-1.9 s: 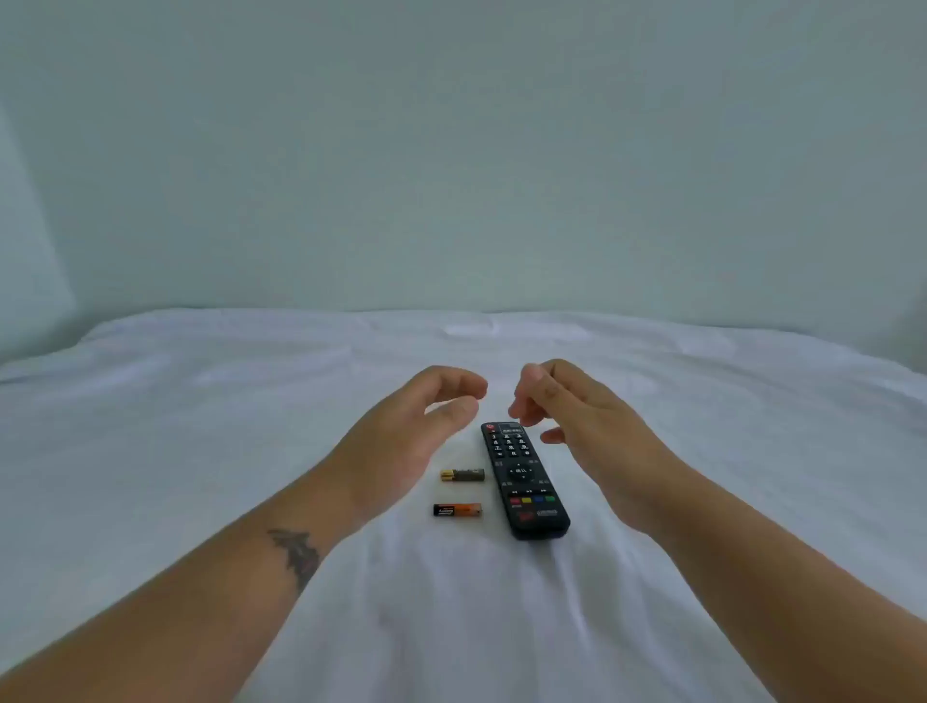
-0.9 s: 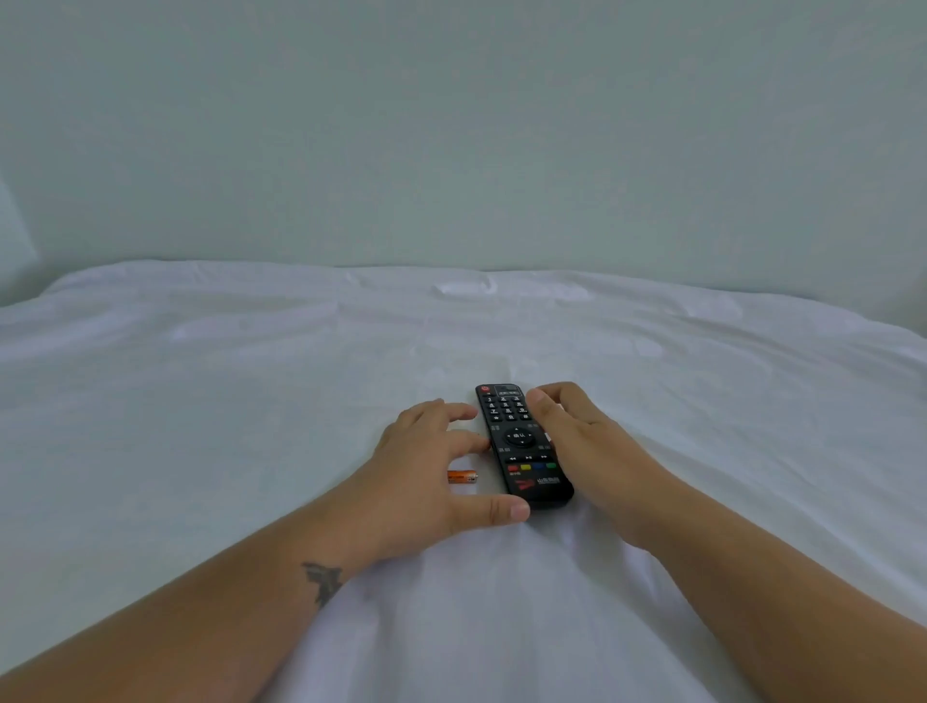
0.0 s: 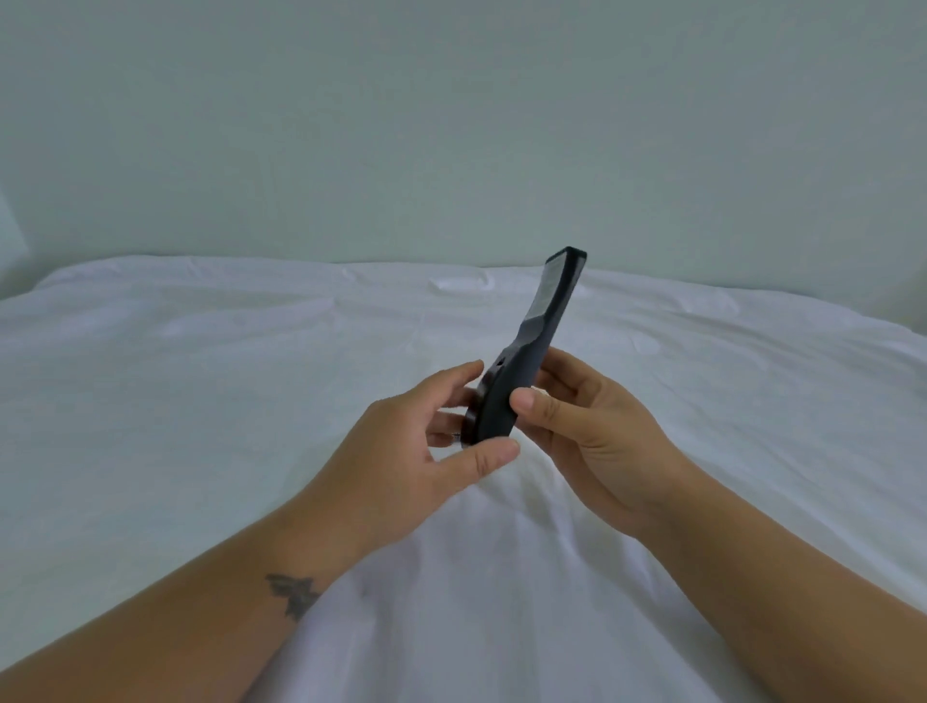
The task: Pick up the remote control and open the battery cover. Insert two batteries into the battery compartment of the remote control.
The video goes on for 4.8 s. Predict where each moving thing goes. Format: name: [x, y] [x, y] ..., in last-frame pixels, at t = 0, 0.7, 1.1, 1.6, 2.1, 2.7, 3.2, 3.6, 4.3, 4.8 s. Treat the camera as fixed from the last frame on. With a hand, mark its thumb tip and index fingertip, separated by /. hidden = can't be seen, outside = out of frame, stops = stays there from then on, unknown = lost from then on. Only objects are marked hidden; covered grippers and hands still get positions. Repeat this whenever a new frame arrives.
black remote control: [526, 348] [554, 372] [535, 390] [519, 402] [520, 382] [535, 364] [548, 356] [541, 362] [538, 364] [532, 371]
black battery cover: [479, 401] [476, 413] [465, 424] [460, 429] [447, 414] [438, 381] [385, 433] [389, 436] hidden hidden
orange and black battery: [451, 473] [451, 473] [451, 473] [451, 473] [451, 473] [451, 473] [451, 473] [451, 473] [460, 447] [458, 399]
left hand: [518, 451]/[489, 351] [473, 397]/[472, 380] [476, 406]/[462, 393] [475, 417]/[469, 397] [439, 400]/[462, 382] [438, 377]/[445, 331] [388, 437]/[377, 419] [423, 434]/[435, 420] [452, 447]/[481, 431] [459, 402]/[463, 378]
right hand: [510, 405]/[502, 357] [491, 444]/[489, 375] [478, 457]/[470, 385] [464, 461]/[464, 386] [483, 438]/[479, 374] [496, 429]/[495, 361] [536, 382]/[515, 369] [541, 377]/[515, 375] [541, 376]/[509, 377] [551, 371]/[491, 375]

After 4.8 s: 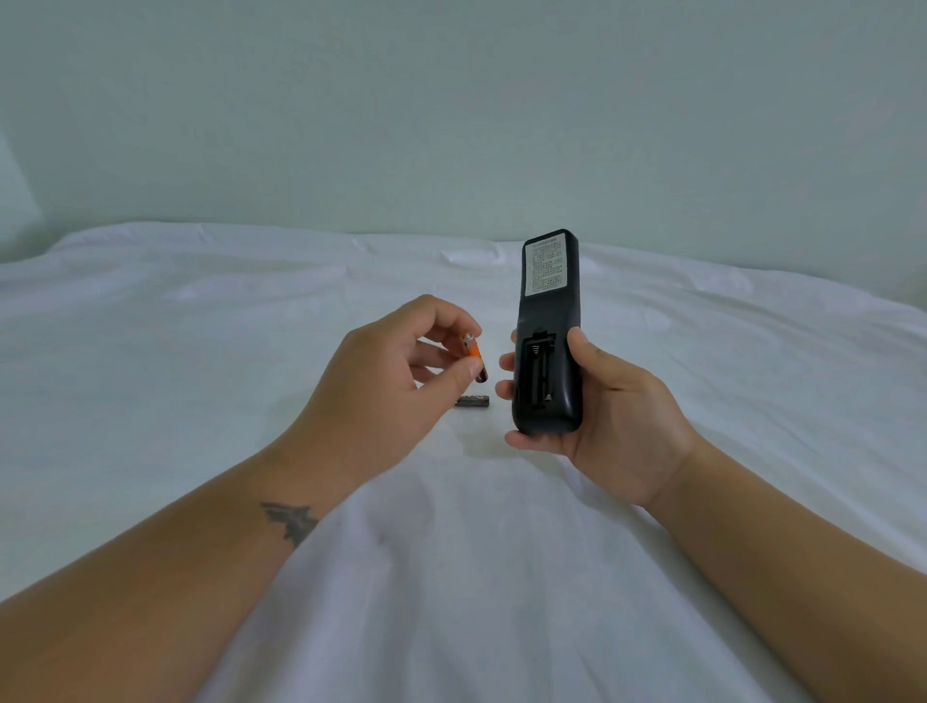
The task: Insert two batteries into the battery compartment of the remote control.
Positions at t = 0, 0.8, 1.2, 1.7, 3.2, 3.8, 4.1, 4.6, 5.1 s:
black remote control: [549, 332] [522, 348] [527, 346] [528, 346] [531, 335] [560, 325] [556, 331] stops
orange and black battery: [475, 358] [499, 361] [513, 381] [520, 394] [521, 374] [549, 376] [543, 382] stops
black and gold battery: [469, 401] [469, 401] [469, 401] [469, 401] [469, 401] [469, 401] [469, 401] [470, 410] [464, 368]
left hand: [475, 362]/[480, 337] [491, 360]/[498, 338] [510, 388]/[519, 369] [525, 414]/[529, 389] [525, 410]/[531, 326] [488, 407]/[478, 337] [461, 403]/[468, 365] [460, 403]/[470, 382] [474, 381]/[479, 334]
right hand: [567, 334]/[506, 339] [544, 349]/[483, 355] [546, 346]/[482, 354] [525, 373]/[486, 357] [512, 380]/[490, 336] [568, 321]/[524, 330] [586, 319]/[519, 332] [582, 328]/[519, 339] [586, 328]/[522, 337]

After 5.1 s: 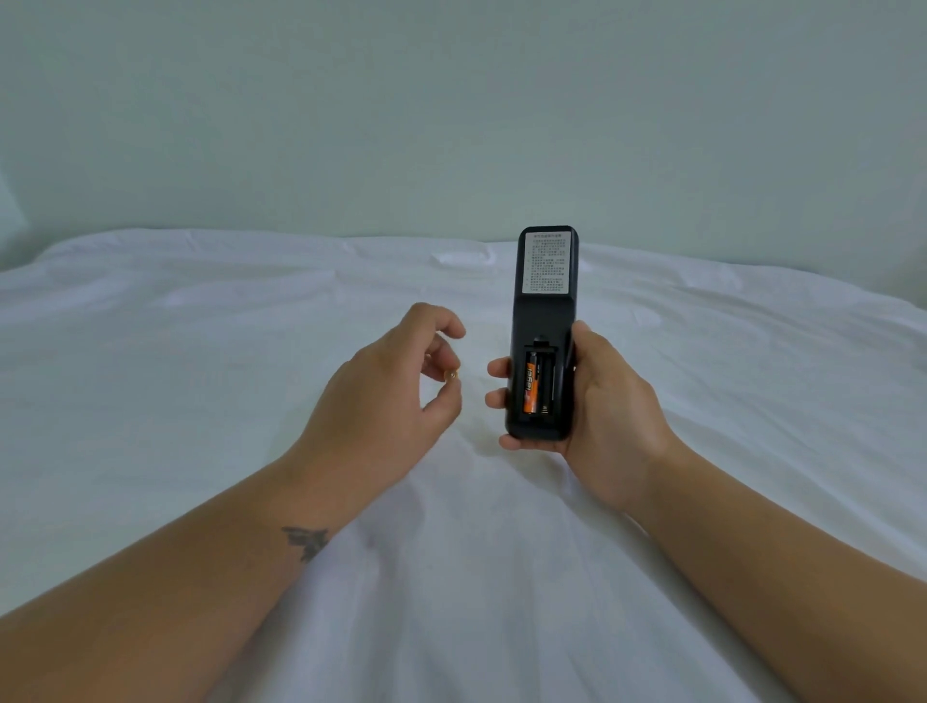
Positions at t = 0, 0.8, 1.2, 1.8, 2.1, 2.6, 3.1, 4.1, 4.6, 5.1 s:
black remote control: [543, 333] [510, 342] [501, 345] [502, 345] [499, 341] [497, 344] [498, 343] [498, 344] [531, 323] [530, 325]
orange and black battery: [532, 384] [504, 414] [499, 420] [502, 414] [505, 415] [504, 417] [505, 417] [502, 418] [518, 382] [516, 383]
black and gold battery: [446, 370] [506, 383] [512, 402] [516, 397] [520, 397] [520, 401] [520, 402] [516, 406] [533, 382] [528, 385]
left hand: [460, 381]/[464, 335] [493, 368]/[500, 352] [501, 381]/[505, 366] [511, 393]/[493, 301] [514, 387]/[459, 280] [510, 392]/[471, 281] [509, 392]/[470, 280] [507, 388]/[471, 282] [444, 382]/[434, 339] [369, 409]/[379, 379]
right hand: [572, 326]/[509, 337] [532, 337]/[474, 348] [529, 340]/[463, 355] [521, 341]/[458, 357] [510, 344]/[467, 349] [501, 358]/[460, 349] [502, 357]/[463, 343] [501, 358]/[466, 343] [555, 331]/[491, 340] [549, 333]/[496, 336]

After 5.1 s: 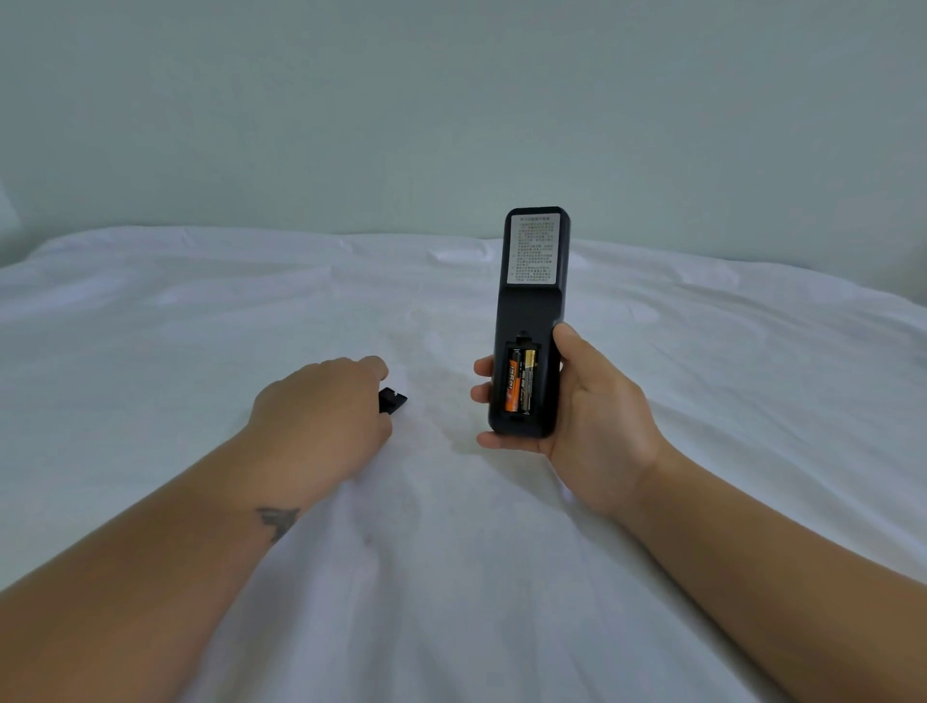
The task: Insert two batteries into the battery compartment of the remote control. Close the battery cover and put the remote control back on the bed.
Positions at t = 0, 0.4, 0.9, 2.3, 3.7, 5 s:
black remote control: [529, 322] [530, 323] [531, 324] [497, 347] [496, 341] [509, 324]
black battery cover: [390, 400] [402, 386] [417, 355] [485, 347] [505, 387] [511, 389]
orange and black battery: [514, 380] [515, 381] [515, 381] [495, 415] hidden hidden
black and gold battery: [527, 381] [528, 381] [529, 381] [512, 414] hidden hidden
left hand: [366, 407]/[376, 377] [398, 408]/[396, 375] [430, 371]/[413, 351] [509, 364]/[495, 309] [517, 402]/[512, 343] [503, 361]/[479, 275]
right hand: [548, 329]/[494, 333] [549, 331]/[494, 335] [549, 330]/[494, 334] [519, 341]/[450, 353] [521, 340]/[450, 360] [508, 348]/[474, 327]

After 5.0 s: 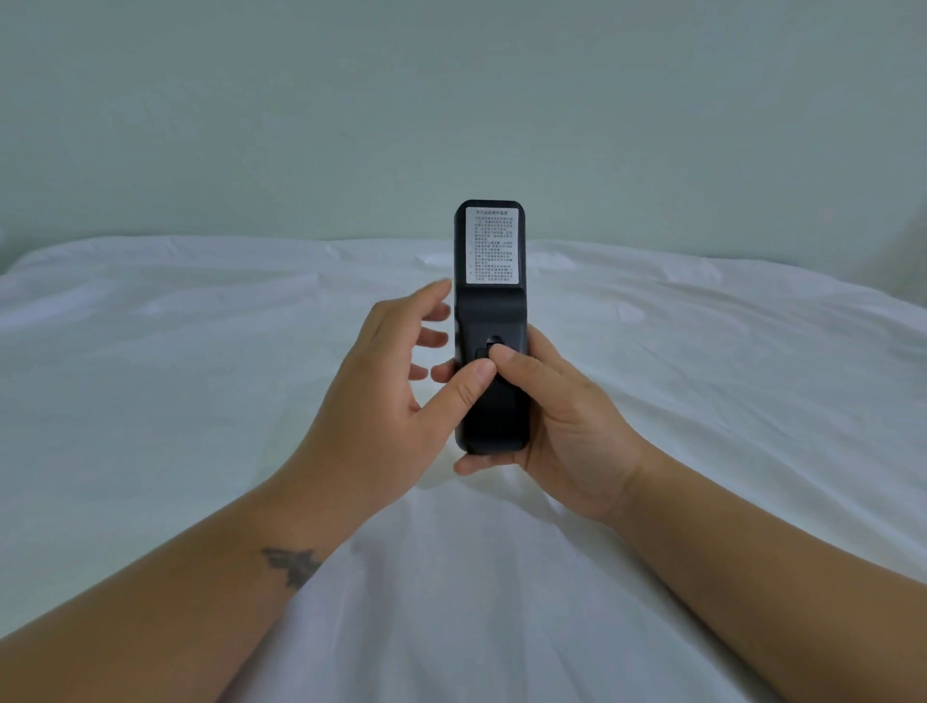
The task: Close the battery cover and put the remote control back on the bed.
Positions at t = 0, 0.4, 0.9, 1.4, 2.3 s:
black remote control: [491, 328] [493, 325] [492, 308] [482, 321] [457, 399]
black battery cover: [494, 391] [493, 392] [464, 373] hidden hidden
left hand: [485, 364]/[461, 280] [480, 365]/[478, 307] [512, 435]/[491, 304] [498, 432]/[489, 303] [471, 460]/[462, 404]
right hand: [490, 351]/[457, 331] [487, 354]/[456, 331] [498, 347]/[481, 303] [517, 339]/[486, 312] [493, 387]/[464, 416]

